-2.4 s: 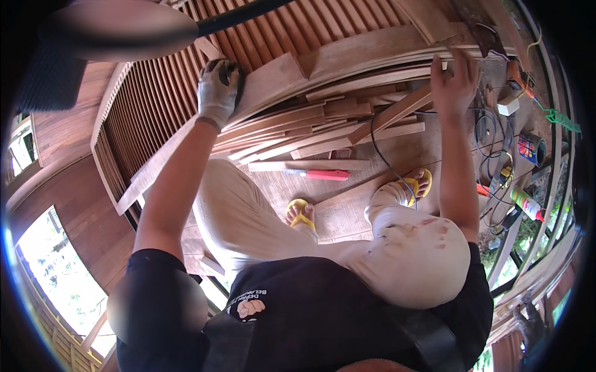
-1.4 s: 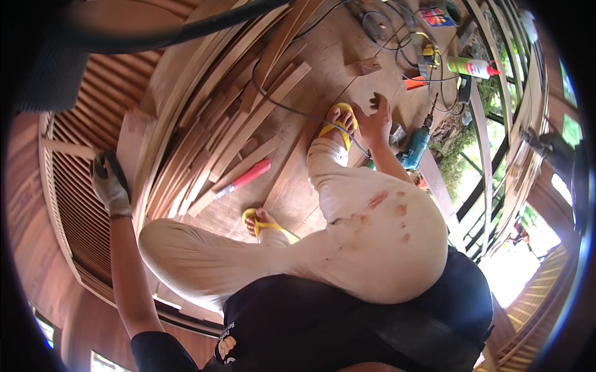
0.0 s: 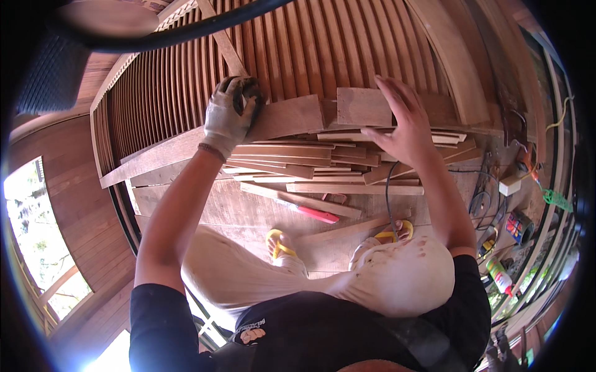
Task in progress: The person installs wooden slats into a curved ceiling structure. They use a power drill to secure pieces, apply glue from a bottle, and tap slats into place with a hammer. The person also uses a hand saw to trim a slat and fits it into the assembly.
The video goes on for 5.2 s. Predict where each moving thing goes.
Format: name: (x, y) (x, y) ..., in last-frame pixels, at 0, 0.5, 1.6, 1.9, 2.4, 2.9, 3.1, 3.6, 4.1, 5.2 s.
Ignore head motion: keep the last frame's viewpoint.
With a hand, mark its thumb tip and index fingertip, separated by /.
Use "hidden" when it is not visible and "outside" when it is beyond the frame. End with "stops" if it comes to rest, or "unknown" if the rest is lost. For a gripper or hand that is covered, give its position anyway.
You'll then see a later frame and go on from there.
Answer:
short wooden block: (364, 107) (365, 110) (366, 113) (412, 182) (436, 191) (437, 191) (434, 189) (437, 197) stops
green-handled hammer: (400, 272) (400, 272) (400, 272) (400, 272) (382, 263) (390, 258) (427, 247) (443, 220) (442, 225) (453, 245)
left hand: (250, 96)/(242, 78) (312, 145)/(301, 94) (311, 140)/(303, 88) (386, 191)/(386, 149) (428, 194)/(437, 181) (431, 201)/(442, 185) (431, 197)/(439, 179) (432, 203)/(439, 186) (434, 208)/(440, 188) (427, 204)/(434, 187)
right hand: (370, 126)/(375, 79) (376, 131)/(378, 87) (370, 136)/(384, 96) (392, 194)/(429, 183) (403, 267)/(412, 274) (404, 266)/(407, 269) (432, 257)/(438, 259) (447, 234)/(459, 235) (447, 239)/(457, 242) (452, 240)/(456, 244)

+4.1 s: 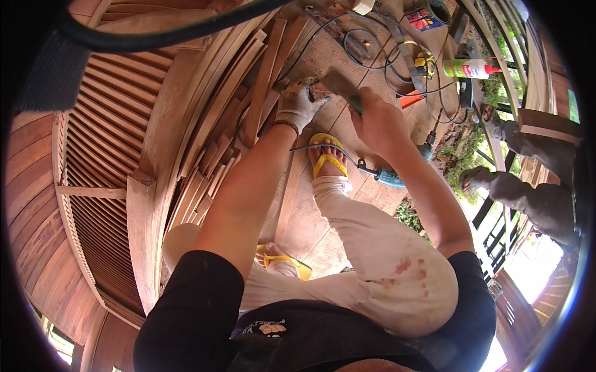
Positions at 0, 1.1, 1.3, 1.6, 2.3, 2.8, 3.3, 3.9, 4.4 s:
short wooden block: (318, 91) (321, 90) (321, 91) (316, 92) (295, 91) (269, 104) (155, 142) (158, 147) (153, 144)
green-handled hammer: (354, 100) (380, 101) (370, 101) (347, 108) (350, 132) (363, 109) stops
left hand: (328, 98)/(312, 80) (323, 103)/(310, 85) (321, 102)/(311, 84) (322, 100)/(310, 82) (295, 98)/(292, 81) (272, 116)/(266, 101) (161, 188)/(122, 173) (177, 182)/(134, 168) (174, 184)/(128, 168)
right hand: (352, 109)/(367, 98) (361, 103)/(374, 100) (359, 108)/(373, 103) (348, 114)/(362, 107) (345, 130)/(353, 129) (286, 133)/(283, 84) (174, 136)/(140, 129) (177, 140)/(138, 140) (173, 139)/(133, 141)

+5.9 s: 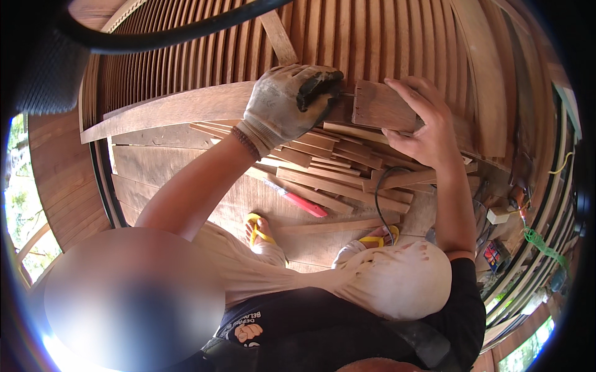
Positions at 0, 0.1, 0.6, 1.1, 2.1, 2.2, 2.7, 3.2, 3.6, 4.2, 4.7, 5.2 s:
short wooden block: (384, 106) (385, 106) (383, 108) (380, 108) (343, 79) (340, 77) (330, 70) (383, 110) stops
green and white glue bottle with red nozzle: hidden hidden hidden hidden (474, 301) (469, 299) (477, 297) (465, 294) (401, 317) (483, 318) (521, 301) (544, 201)
left hand: (322, 94)/(333, 73) (321, 94)/(333, 73) (320, 95)/(328, 72) (330, 114)/(331, 71) (328, 102)/(328, 53) (326, 100)/(325, 52) (308, 88)/(311, 41) (381, 185)/(409, 137) (385, 276)/(398, 259) (291, 59)/(290, 29) (295, 68)/(297, 42) (294, 69)/(296, 46)
right hand: (395, 128)/(389, 81) (395, 128)/(390, 81) (389, 130)/(387, 84) (387, 130)/(383, 83) (472, 276)/(463, 286) (470, 282)/(457, 292) (476, 280)/(472, 297) (443, 259)/(465, 236) (400, 269)/(429, 269) (481, 291)/(492, 275) (526, 286)/(544, 253) (532, 158)/(529, 111)

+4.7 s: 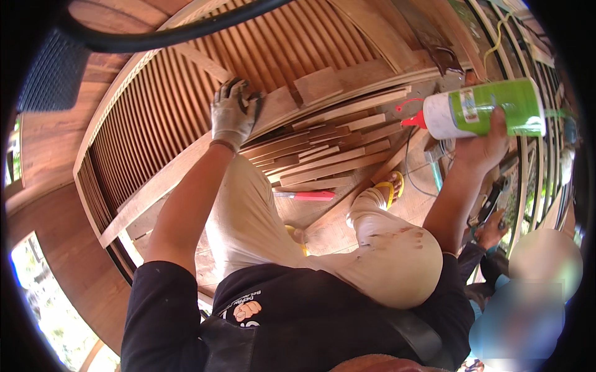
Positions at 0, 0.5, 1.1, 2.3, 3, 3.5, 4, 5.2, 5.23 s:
green and white glue bottle with red nozzle: (480, 110) (383, 44) (322, 31) (328, 46) (313, 38) (319, 45) (308, 38) (438, 149) (438, 167)
left hand: (252, 98)/(244, 82) (251, 99)/(244, 84) (256, 101)/(247, 86) (252, 100)/(247, 87) (250, 101)/(247, 88) (249, 100)/(245, 86) (251, 101)/(245, 89) (239, 96)/(235, 89) (237, 96)/(234, 90)
right hand: (486, 106)/(487, 82) (389, 38)/(380, 19) (316, 18)/(321, 4) (328, 33)/(327, 22) (303, 20)/(311, 7) (309, 39)/(312, 25) (288, 35)/(302, 13) (445, 135)/(449, 129) (443, 154)/(450, 147)

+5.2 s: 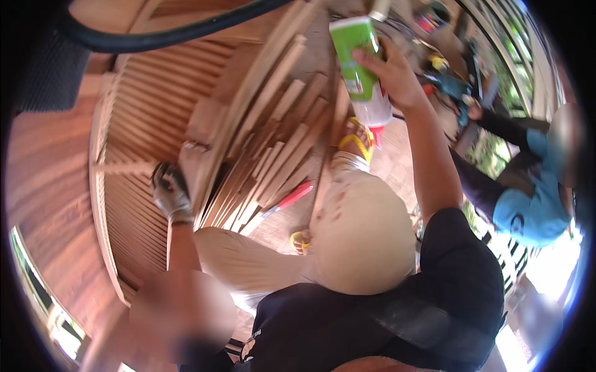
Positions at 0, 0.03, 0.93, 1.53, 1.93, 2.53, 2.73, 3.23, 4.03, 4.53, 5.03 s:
green-handled hammer: (391, 91) (391, 91) (391, 91) (389, 76) (306, 30) (277, 53) (262, 77) (250, 95) (246, 96) (263, 71) (259, 89)
green and white glue bottle with red nozzle: (362, 74) (380, 91) hidden hidden hidden hidden hidden hidden hidden hidden hidden
left hand: (171, 166)/(167, 161) (170, 166)/(167, 162) (199, 145)/(176, 129) (220, 140)/(192, 122) (221, 140)/(191, 120) (222, 142)/(194, 120) (223, 139)/(195, 119) (223, 140)/(194, 121) (220, 142)/(192, 123) (220, 143)/(190, 126) (218, 139)/(181, 119)
right hand: (354, 57)/(360, 45) (371, 75)/(379, 61) (394, 112)/(396, 96) (388, 89)/(389, 79) (310, 40)/(315, 36) (284, 67)/(289, 54) (277, 87)/(278, 70) (269, 108)/(266, 89) (272, 108)/(261, 85) (273, 83)/(273, 65) (275, 98)/(272, 80)

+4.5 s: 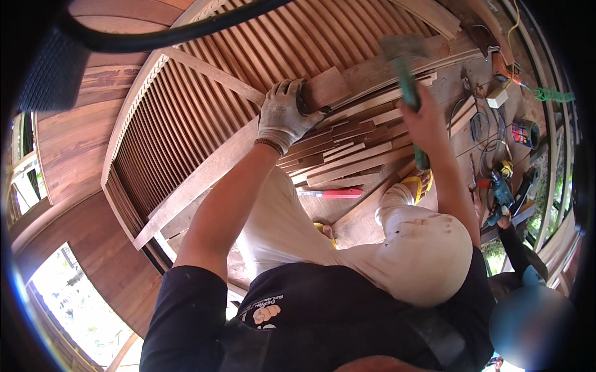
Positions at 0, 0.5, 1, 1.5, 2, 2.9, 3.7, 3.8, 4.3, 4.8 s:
short wooden block: (326, 88) (325, 88) (325, 92) (329, 90) (326, 90) (320, 91) (324, 90) (319, 92) (319, 94) (314, 95)
green-handled hammer: (409, 91) (393, 97) (431, 88) (417, 99) (378, 112) (364, 98) (394, 105) (376, 109) (408, 91) (409, 138)
left hand: (318, 114)/(298, 79) (320, 110)/(296, 68) (317, 119)/(298, 85) (321, 117)/(295, 81) (317, 117)/(292, 81) (318, 112)/(296, 78) (320, 117)/(298, 82) (318, 117)/(296, 84) (317, 118)/(294, 86) (262, 116)/(233, 92)
right hand: (402, 103)/(408, 87) (390, 113)/(396, 96) (416, 99)/(428, 94) (408, 109)/(419, 95) (379, 133)/(386, 115) (376, 122)/(379, 102) (384, 116)/(389, 112) (374, 127)/(379, 122) (390, 103)/(392, 89) (418, 155)/(416, 138)

